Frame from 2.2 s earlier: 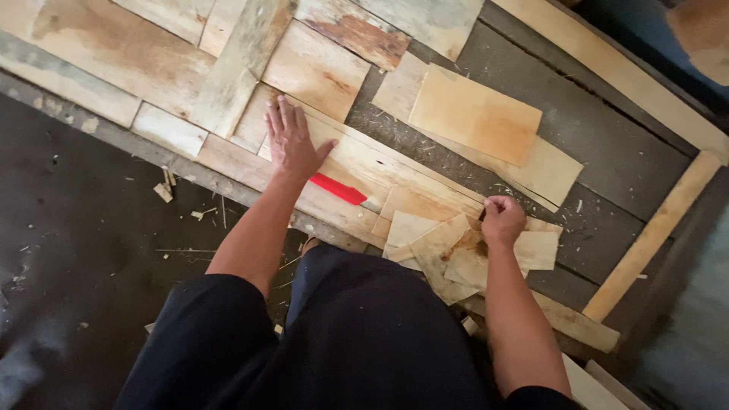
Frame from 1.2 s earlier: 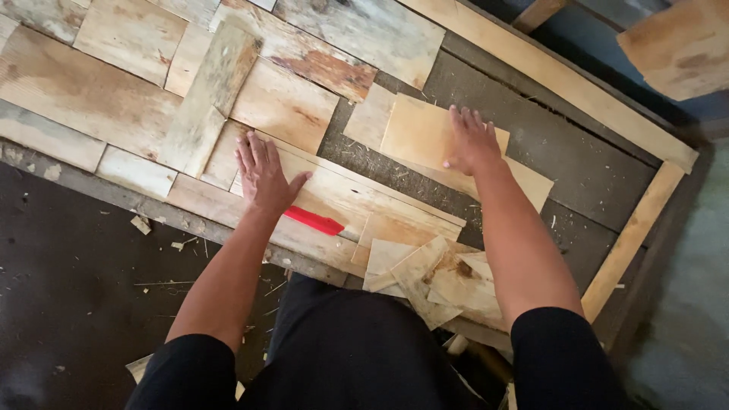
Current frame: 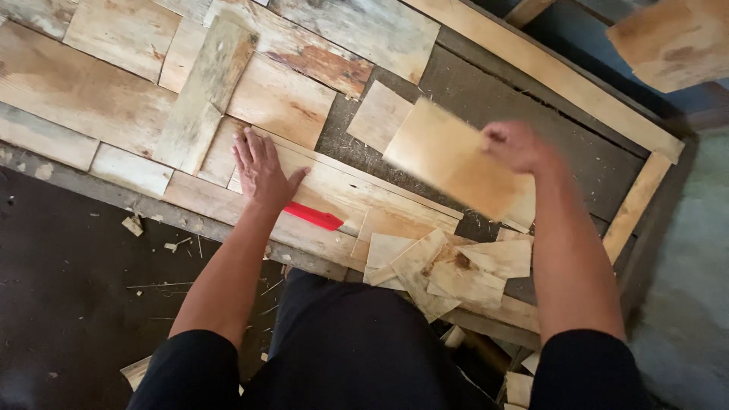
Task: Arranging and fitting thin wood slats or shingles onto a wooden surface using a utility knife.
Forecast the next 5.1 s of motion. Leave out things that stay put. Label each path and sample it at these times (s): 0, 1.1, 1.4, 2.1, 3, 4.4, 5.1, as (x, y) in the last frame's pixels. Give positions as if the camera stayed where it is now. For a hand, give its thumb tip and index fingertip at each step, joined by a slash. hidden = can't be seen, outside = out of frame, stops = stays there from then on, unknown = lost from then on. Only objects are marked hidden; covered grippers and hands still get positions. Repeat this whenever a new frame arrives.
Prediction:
short orange-tan rectangular wood slat: (458, 159) (409, 240) stops
long wide pale wood slat with dark stain: (385, 123) (451, 163) (447, 163) (423, 167) (610, 189) (517, 126) (434, 184)
left hand: (308, 169)/(262, 134) (307, 168)/(262, 131) (305, 168)/(261, 134) (304, 170)/(260, 135) (297, 166)/(269, 143) (386, 242)/(388, 228) (318, 162)/(317, 158)
right hand: (480, 150)/(483, 150) (457, 200)/(460, 142) (452, 202)/(456, 144) (426, 205)/(428, 148) (631, 231)/(611, 175) (477, 194)/(484, 180) (492, 189)/(487, 179)

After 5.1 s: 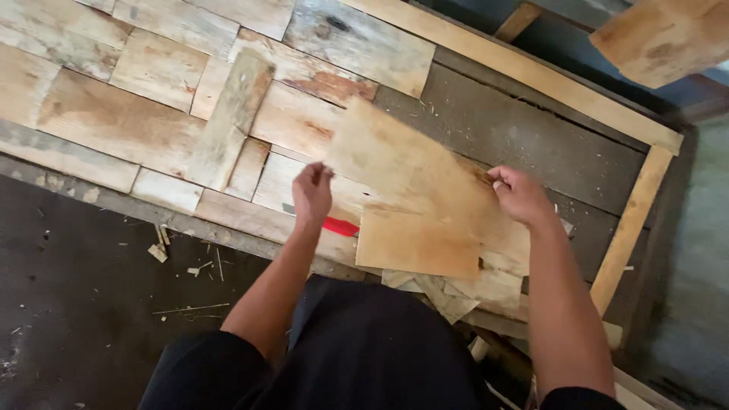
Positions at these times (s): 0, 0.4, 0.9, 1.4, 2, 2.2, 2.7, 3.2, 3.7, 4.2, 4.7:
long wide pale wood slat with dark stain: (439, 182) (444, 177) (439, 164) (435, 166) (435, 163) stops
left hand: (328, 169)/(327, 166) (320, 155)/(327, 143) (332, 151)/(334, 139) (337, 152)/(336, 137) (339, 152)/(335, 138) (338, 153)/(335, 138) (338, 151)/(335, 137) (338, 150)/(335, 138) (337, 149)/(335, 136) stops
right hand: (495, 185)/(490, 176) (483, 168)/(477, 163) (475, 160)/(469, 156) (471, 164)/(466, 158) (471, 166)/(466, 158) (468, 163)/(466, 158) (465, 162)/(465, 159) (465, 159)/(466, 152) (479, 232)/(480, 217) (507, 227)/(532, 209) (517, 237)/(527, 229)

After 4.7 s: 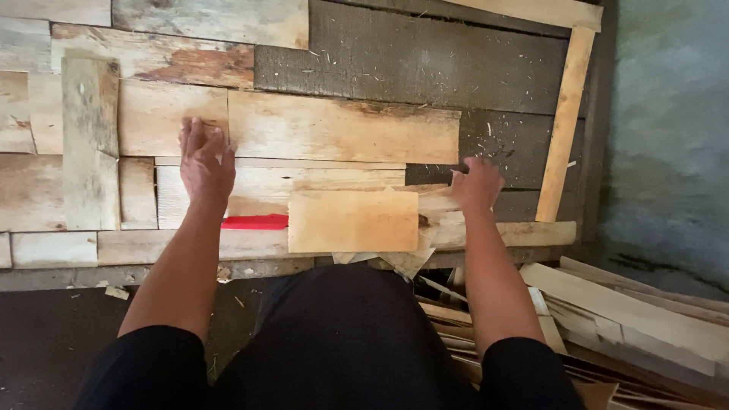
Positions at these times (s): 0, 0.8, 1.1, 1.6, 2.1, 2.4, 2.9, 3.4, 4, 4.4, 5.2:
short orange-tan rectangular wood slat: (353, 221) (353, 221) (353, 221) (353, 221) (353, 221) (353, 221) (353, 221) (365, 234) (362, 216) (344, 207) (351, 151)
long wide pale wood slat with dark stain: (343, 130) (347, 128) (346, 127) (344, 131) (348, 129) (347, 129) (323, 116) stops
left hand: (231, 147)/(223, 133) (237, 146)/(226, 131) (236, 144)/(224, 129) (232, 149)/(224, 133) (220, 146)/(227, 138) (220, 143)/(227, 136) (322, 231)/(309, 187) (322, 258)/(325, 204) (287, 220)/(285, 205) (265, 210)/(267, 200) (271, 163)/(271, 155)
right hand: (462, 177)/(470, 165) (454, 164)/(458, 162) (453, 165)/(461, 161) (450, 167)/(456, 161) (454, 166)/(463, 157) (455, 169)/(465, 161) (468, 201)/(471, 186) (405, 231)/(425, 199) (434, 194)/(433, 187) (427, 190)/(419, 189) (429, 166)/(425, 164)

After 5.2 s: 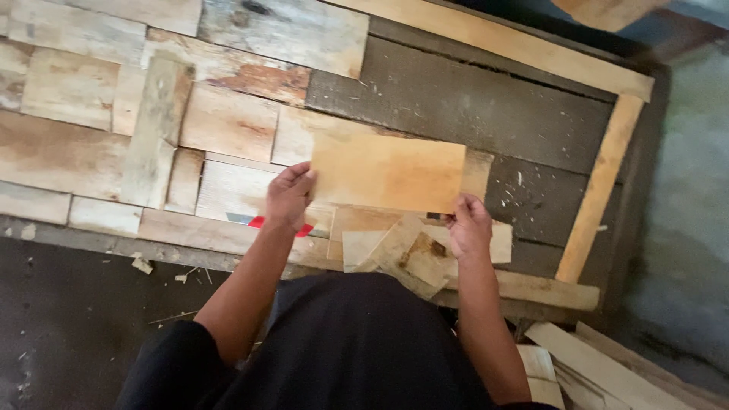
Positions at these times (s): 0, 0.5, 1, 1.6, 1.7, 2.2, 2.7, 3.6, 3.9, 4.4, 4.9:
short orange-tan rectangular wood slat: (387, 173) (411, 112) (414, 77) (413, 76) (412, 76) (408, 74) (408, 75) (406, 75) (404, 72) stops
left hand: (314, 173)/(315, 166) (331, 109)/(331, 99) (327, 84)/(340, 67) (334, 82)/(346, 67) (332, 83)/(345, 68) (330, 77)/(345, 66) (330, 78)/(345, 63) (338, 77)/(344, 66) (340, 75)/(343, 64) (343, 71)/(343, 64) (344, 70)/(343, 62)
right hand: (459, 199)/(456, 197) (467, 147)/(470, 143) (467, 100)/(472, 97) (464, 100)/(466, 98) (465, 100)/(467, 98) (462, 97)/(466, 94) (462, 99)/(464, 96) (460, 99)/(461, 97) (459, 96)/(461, 94) (452, 83)/(474, 69) (449, 70)/(467, 38)

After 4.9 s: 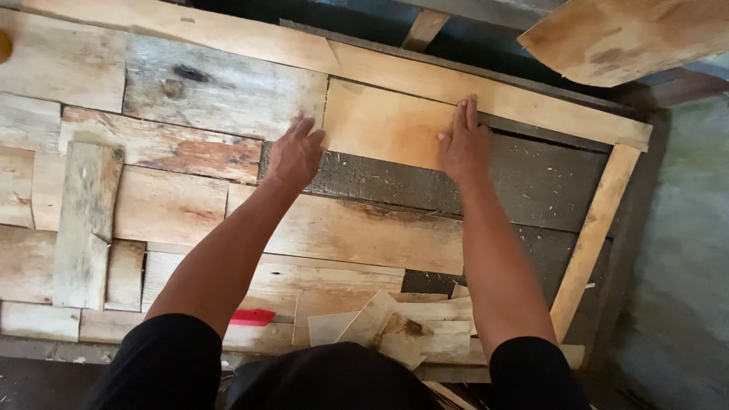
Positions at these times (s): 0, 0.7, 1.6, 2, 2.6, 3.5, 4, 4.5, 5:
left hand: (323, 146)/(322, 136) (323, 138)/(345, 100) (318, 117)/(345, 102) (320, 136)/(342, 100) (321, 125)/(343, 103) (317, 139)/(329, 56) (317, 138)/(326, 48) (317, 143)/(328, 52) (316, 132)/(327, 49)
right hand: (444, 132)/(465, 99) (446, 135)/(469, 100) (446, 176)/(467, 100) stops

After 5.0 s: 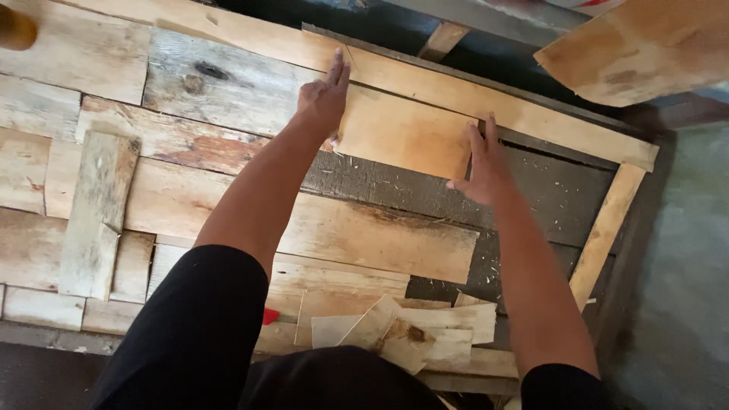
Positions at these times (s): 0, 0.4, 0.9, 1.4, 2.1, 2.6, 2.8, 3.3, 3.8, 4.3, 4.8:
bunch of small wood veneer scraps: (406, 336) (406, 336) (406, 336) (406, 336) (419, 351) (419, 347) (427, 350) (503, 358) (568, 369) (527, 376) (534, 379)
narrow cream wood slat: (333, 330) (333, 330) (333, 330) (333, 330) (333, 330) (333, 330) (333, 330) (333, 330) (428, 351) (421, 343) (418, 336)
left hand: (328, 142)/(343, 62) (332, 134)/(338, 69) (348, 205)/(337, 195) (362, 349)/(365, 319) (370, 344)/(367, 316) (374, 326)/(378, 308) (388, 335)/(395, 318) (377, 342)/(371, 314) (364, 357)/(372, 326) (400, 357)/(419, 323) (402, 311)/(404, 312)
right hand: (451, 187)/(471, 124) (450, 213)/(503, 168) (478, 350)/(509, 331) (415, 366)/(439, 326) (415, 370)/(443, 336) (400, 406)/(436, 351) (410, 395)/(437, 355) (511, 380)/(525, 352) (554, 409)/(581, 390) (518, 409)/(546, 392) (517, 409)/(546, 399)

